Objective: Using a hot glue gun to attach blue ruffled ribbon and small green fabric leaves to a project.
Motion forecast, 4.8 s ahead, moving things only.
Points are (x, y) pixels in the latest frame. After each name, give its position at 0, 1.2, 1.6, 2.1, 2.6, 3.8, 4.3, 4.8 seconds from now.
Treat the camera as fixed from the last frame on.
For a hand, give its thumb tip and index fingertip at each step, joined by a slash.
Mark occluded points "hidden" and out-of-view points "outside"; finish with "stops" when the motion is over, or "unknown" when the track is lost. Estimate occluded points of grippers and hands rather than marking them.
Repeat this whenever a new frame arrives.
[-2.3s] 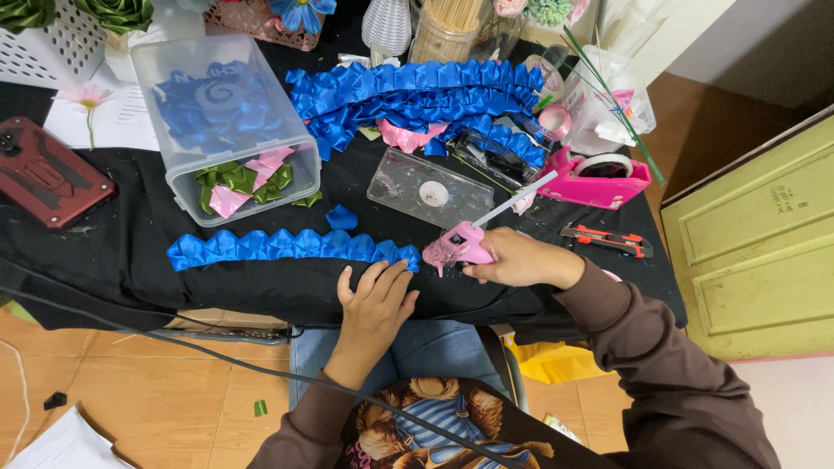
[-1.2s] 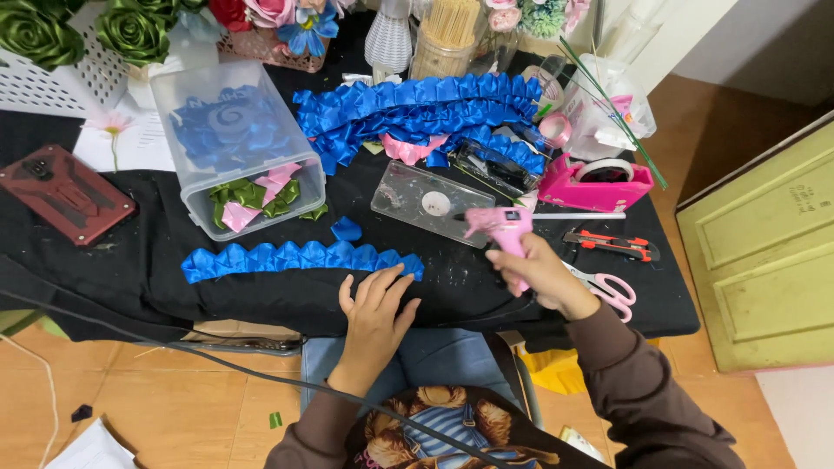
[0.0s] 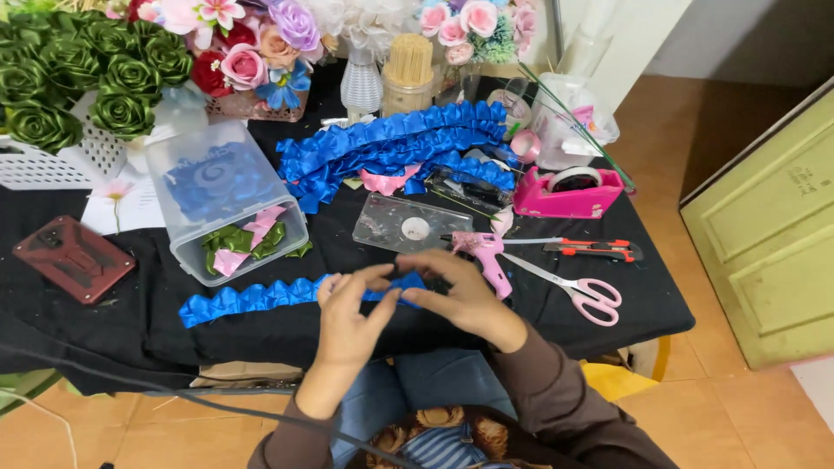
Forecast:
blue folded ribbon petal: (408, 283) (429, 337) (423, 287) (412, 291) stops
left hand: (396, 292)/(389, 268) (420, 348)/(431, 353) (384, 324)/(387, 308) (393, 323)/(391, 304) (404, 322)/(400, 297) (416, 329)/(403, 304) (425, 329)/(401, 297) (419, 330)/(400, 296)
right hand: (406, 290)/(402, 262) (437, 341)/(426, 326) (433, 295)/(427, 283) (418, 298)/(411, 291) (420, 303)/(415, 291) (440, 317)/(417, 300) (439, 317)/(418, 297) (442, 314)/(421, 295)

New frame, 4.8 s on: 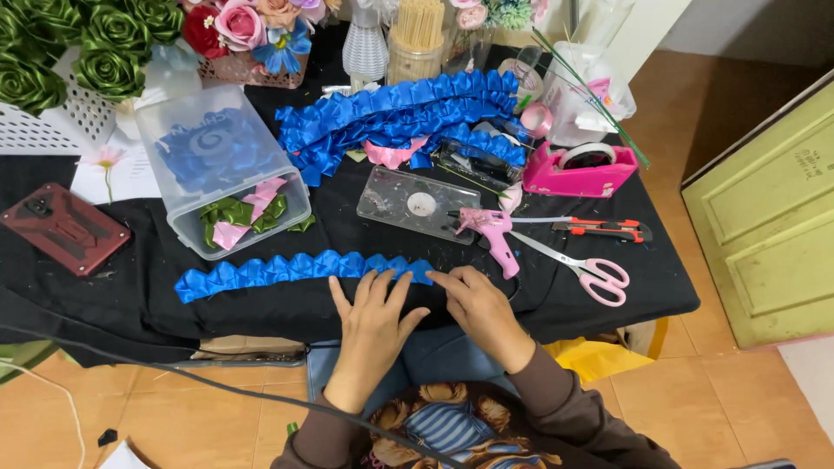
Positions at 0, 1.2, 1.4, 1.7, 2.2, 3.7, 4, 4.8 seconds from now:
blue ruffled ribbon strip: (302, 267) (296, 275) (295, 276) (320, 290) (356, 317) (311, 264) (321, 263) (321, 263)
left hand: (429, 308)/(409, 273) (376, 286)/(377, 254) (374, 294)/(377, 265) (348, 306)/(344, 265) (323, 309)/(350, 293) (284, 289)/(263, 241) (272, 206)/(260, 189) (266, 189)/(260, 182)
right hand: (451, 292)/(430, 272) (397, 296)/(396, 267) (401, 295)/(395, 274) (424, 313)/(411, 301) (445, 346)/(434, 318) (414, 253)/(411, 232) (481, 239)/(485, 231) (492, 242)/(512, 232)

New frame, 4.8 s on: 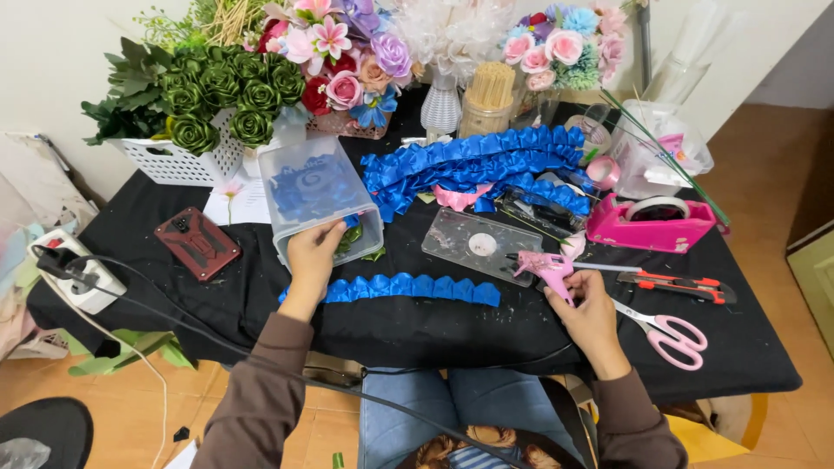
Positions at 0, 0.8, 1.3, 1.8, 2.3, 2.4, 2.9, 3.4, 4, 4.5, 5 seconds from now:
pink hot glue gun: (549, 270) (582, 268) (600, 282) (591, 304) (579, 325) (573, 328) (556, 326) stops
blue folded ribbon petal: (351, 221) (431, 255) (428, 265) stops
left hand: (348, 225)/(343, 219) (416, 249)/(417, 234) (480, 295)/(486, 282) (493, 327)/(506, 316) (510, 350)/(509, 337) stops
right hand: (551, 291)/(574, 283) (569, 294)/(581, 282) (585, 309)/(574, 288) (574, 340)/(564, 315) (578, 357)/(585, 375) (577, 359)/(587, 372) (568, 351)/(591, 355) (567, 350)/(594, 348) (565, 346)/(590, 348) (562, 339)/(581, 344) (565, 347)/(590, 355)

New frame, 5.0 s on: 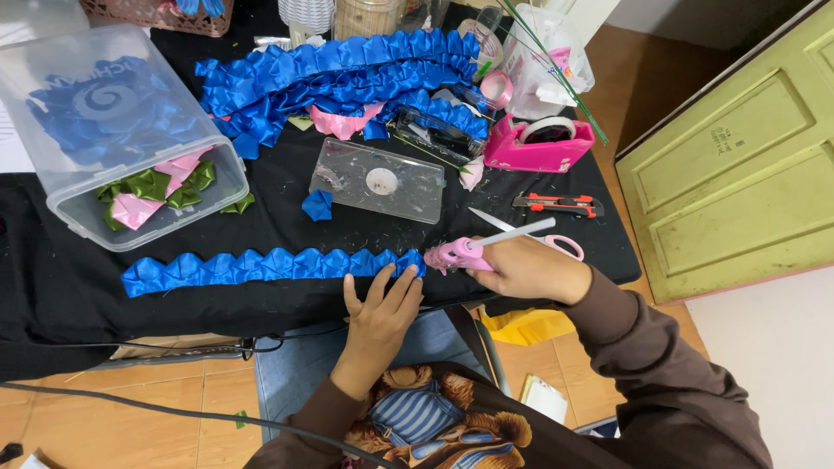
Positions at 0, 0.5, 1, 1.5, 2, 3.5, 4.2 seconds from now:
pink hot glue gun: (460, 255) (458, 262) (496, 230) (495, 227) (493, 235) (451, 196) (451, 196)
blue folded ribbon petal: (317, 206) (317, 206) (317, 206) (319, 204) (328, 206) (422, 266) (429, 265)
left hand: (423, 292)/(419, 279) (423, 291)/(418, 278) (412, 298)/(422, 278) (323, 207)/(302, 193) (314, 215)/(313, 209) (418, 267)/(420, 255) (412, 289)/(409, 275)
right hand: (474, 276)/(497, 280) (468, 280)/(479, 277) (488, 257)/(502, 263) (498, 258)/(509, 238) (488, 261)/(508, 238) (429, 272)/(424, 241) (439, 265)/(434, 249)

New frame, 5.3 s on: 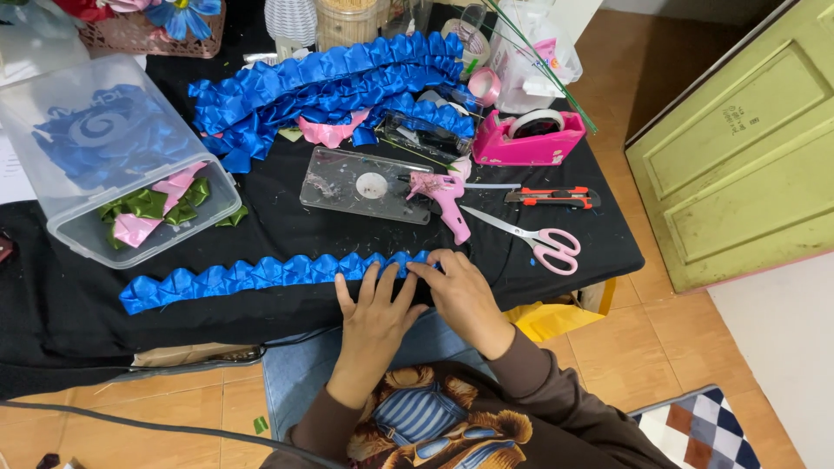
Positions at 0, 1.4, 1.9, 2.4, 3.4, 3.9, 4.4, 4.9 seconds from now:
blue ruffled ribbon strip: (274, 272) (274, 272) (274, 272) (281, 281) (223, 284) (215, 281) stops
left hand: (424, 302)/(412, 276) (431, 304)/(410, 271) (412, 298)/(403, 263) (366, 297)/(356, 257) (237, 294)/(216, 252) (183, 192)/(179, 191) (197, 168)/(155, 134) (195, 172)/(188, 166)
right hand: (434, 276)/(414, 266) (456, 291)/(434, 272) (447, 280)/(438, 258) (406, 285)/(393, 254) (356, 264)/(339, 236) (425, 230)/(426, 205) (494, 215)/(489, 206) (481, 213)/(477, 206)

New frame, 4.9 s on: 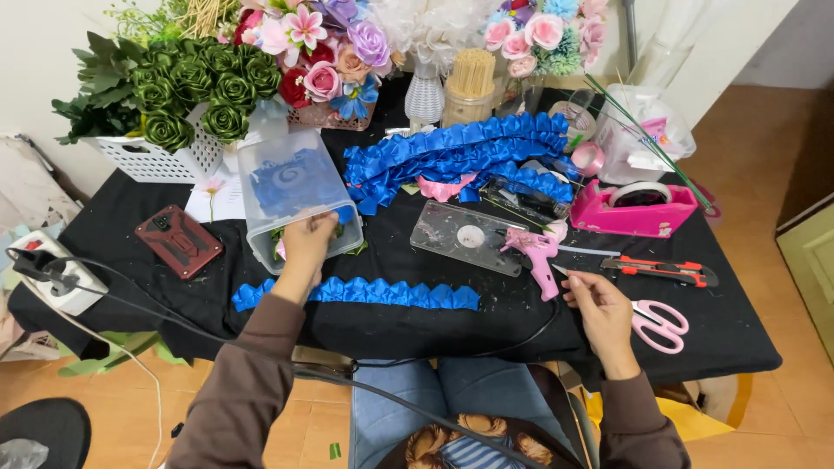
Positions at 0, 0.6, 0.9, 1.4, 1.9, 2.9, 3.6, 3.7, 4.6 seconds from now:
pink hot glue gun: (536, 251) (532, 255) (549, 242) (560, 281) (512, 292) (504, 292) (505, 290) (506, 290) (525, 269)
blue folded ribbon petal: (343, 215) (422, 262) (416, 276) stops
left hand: (337, 216)/(333, 211) (408, 262)/(413, 257) (459, 323)/(459, 314) (473, 335)/(469, 318) stops
right hand: (573, 278)/(569, 271) (530, 283)/(547, 281) (542, 280)/(546, 266) (544, 303)/(535, 293) (508, 319)/(534, 330) (514, 316)/(547, 323) (518, 311)/(544, 315) (519, 311)/(544, 315) (511, 288)/(515, 286)

